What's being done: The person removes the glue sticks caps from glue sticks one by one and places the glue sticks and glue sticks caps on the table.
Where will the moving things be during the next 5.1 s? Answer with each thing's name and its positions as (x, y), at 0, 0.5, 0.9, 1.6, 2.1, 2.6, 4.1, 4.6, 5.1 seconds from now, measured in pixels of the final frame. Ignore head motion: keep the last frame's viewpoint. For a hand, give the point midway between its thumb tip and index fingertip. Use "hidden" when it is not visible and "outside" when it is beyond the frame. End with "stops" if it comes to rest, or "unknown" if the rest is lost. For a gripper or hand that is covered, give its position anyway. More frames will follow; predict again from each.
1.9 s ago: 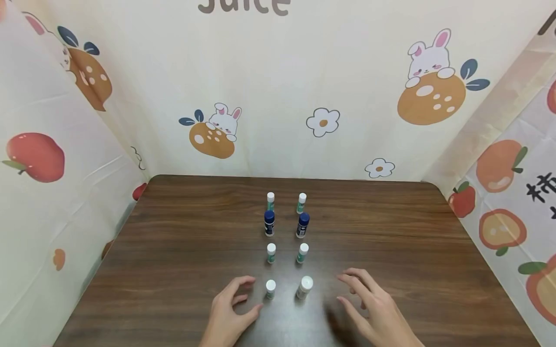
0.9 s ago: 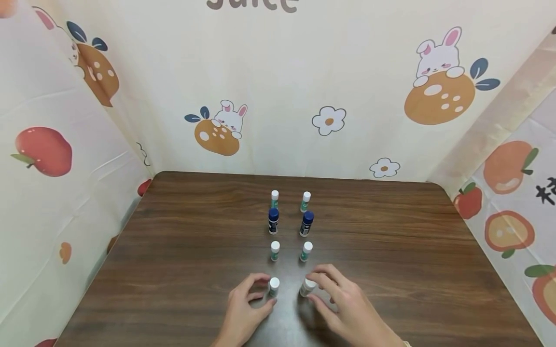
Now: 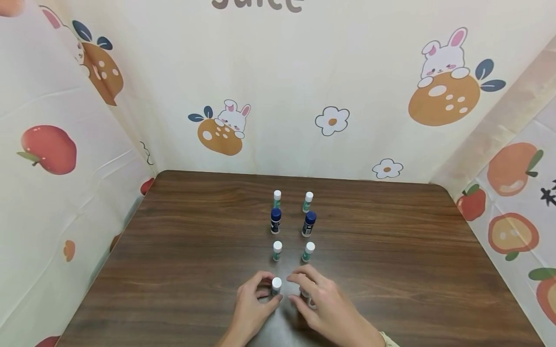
small green glue stick: (275, 290) (276, 292) (273, 292) (268, 294) (265, 296) (263, 298) (262, 302) (257, 290) (247, 277)
small white cap: (277, 282) (279, 286) (279, 286) (278, 289) (276, 292) (277, 294) (277, 301) (282, 303) (294, 306)
left hand: (279, 291) (280, 292) (280, 293) (275, 294) (273, 297) (272, 300) (270, 305) (260, 295) (249, 280)
right hand: (287, 293) (281, 294) (283, 293) (278, 294) (276, 296) (274, 299) (276, 309) (281, 309) (288, 314)

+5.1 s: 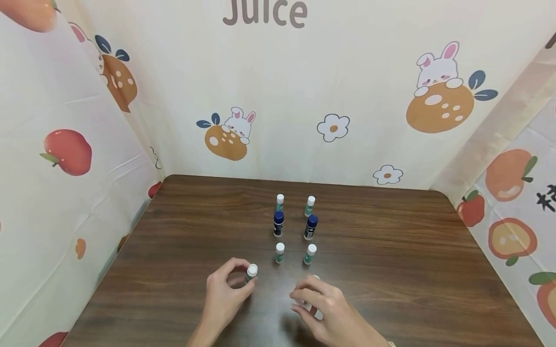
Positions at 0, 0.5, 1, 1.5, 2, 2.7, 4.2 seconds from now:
small green glue stick: (250, 275) (242, 262) (238, 253) (233, 246) (233, 239) (232, 235) (234, 234)
small white cap: (295, 300) (306, 310) (316, 316) (326, 320) (336, 323) (347, 327) (352, 332)
left hand: (252, 278) (244, 266) (238, 256) (233, 248) (233, 242) stops
right hand: (290, 308) (299, 318) (308, 322) (321, 327) (330, 330) (342, 334) (352, 318)

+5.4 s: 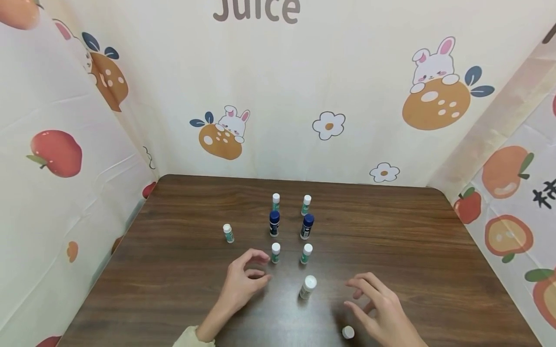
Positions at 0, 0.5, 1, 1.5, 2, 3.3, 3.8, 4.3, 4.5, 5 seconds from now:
large white glue stick: (308, 288) (308, 288) (308, 288) (307, 289) (308, 288) (295, 283) (291, 283) (285, 285) (285, 288) (285, 291)
left hand: (269, 271) (281, 278) (293, 286) (304, 293) (308, 293) (297, 288) (293, 288) (289, 290) (289, 293) (290, 296)
right hand: (344, 298) (337, 294) (333, 291) (326, 288) (325, 288) (317, 287) (309, 286) (302, 290) (301, 293) (302, 296)

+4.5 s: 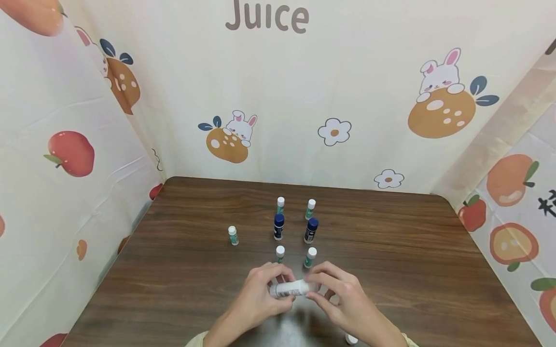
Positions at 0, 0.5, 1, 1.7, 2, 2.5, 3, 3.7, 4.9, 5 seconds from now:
large white glue stick: (289, 289) (289, 292) (287, 292) (276, 280) (264, 270) (246, 259) (237, 252) (232, 248) stops
clear plastic cap: (311, 285) (311, 288) (312, 287) (316, 286) (321, 288) (326, 292) (331, 298) (343, 312) (345, 316) (345, 316)
left hand: (293, 294) (294, 297) (290, 297) (276, 285) (262, 276) (244, 264) (235, 256) (230, 252) (226, 245) (228, 245)
right hand: (305, 294) (306, 296) (308, 295) (313, 295) (314, 296) (323, 300) (329, 305) (337, 321) (352, 304) (353, 300)

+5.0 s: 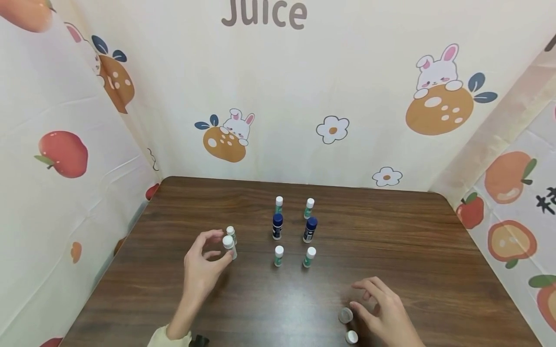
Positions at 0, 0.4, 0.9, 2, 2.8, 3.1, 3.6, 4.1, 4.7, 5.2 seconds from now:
small green glue stick: (278, 257) (278, 257) (278, 257) (279, 259) (274, 261) (270, 264) (268, 266) (265, 267) (253, 264) (238, 261)
small white cap: (279, 250) (279, 250) (279, 250) (280, 252) (282, 255) (283, 257) (283, 261) (284, 261) (292, 265) (305, 273)
left hand: (226, 246) (245, 251) (263, 258) (280, 260) (279, 261) (278, 264) (277, 267) (273, 268) (255, 266) (238, 265)
right hand: (353, 299) (350, 286) (336, 277) (296, 263) (286, 258) (283, 262) (281, 266) (283, 267) (292, 271) (304, 280)

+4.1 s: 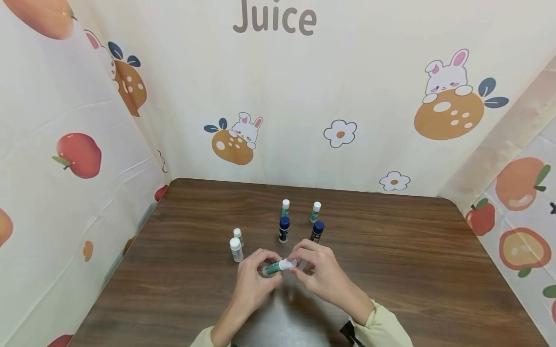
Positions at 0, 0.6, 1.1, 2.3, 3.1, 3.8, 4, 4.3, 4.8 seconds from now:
small green glue stick: (272, 269) (261, 265) (245, 263) (235, 264) stops
small white cap: (291, 263) (300, 267) (312, 276) (344, 303) stops
left hand: (280, 270) (262, 268) (245, 266) (234, 266) (228, 260) (240, 250) (247, 250) (262, 253) (286, 260)
right hand: (290, 270) (299, 274) (311, 283) (342, 308) (348, 304) (360, 290) (360, 287) (356, 281) (348, 271)

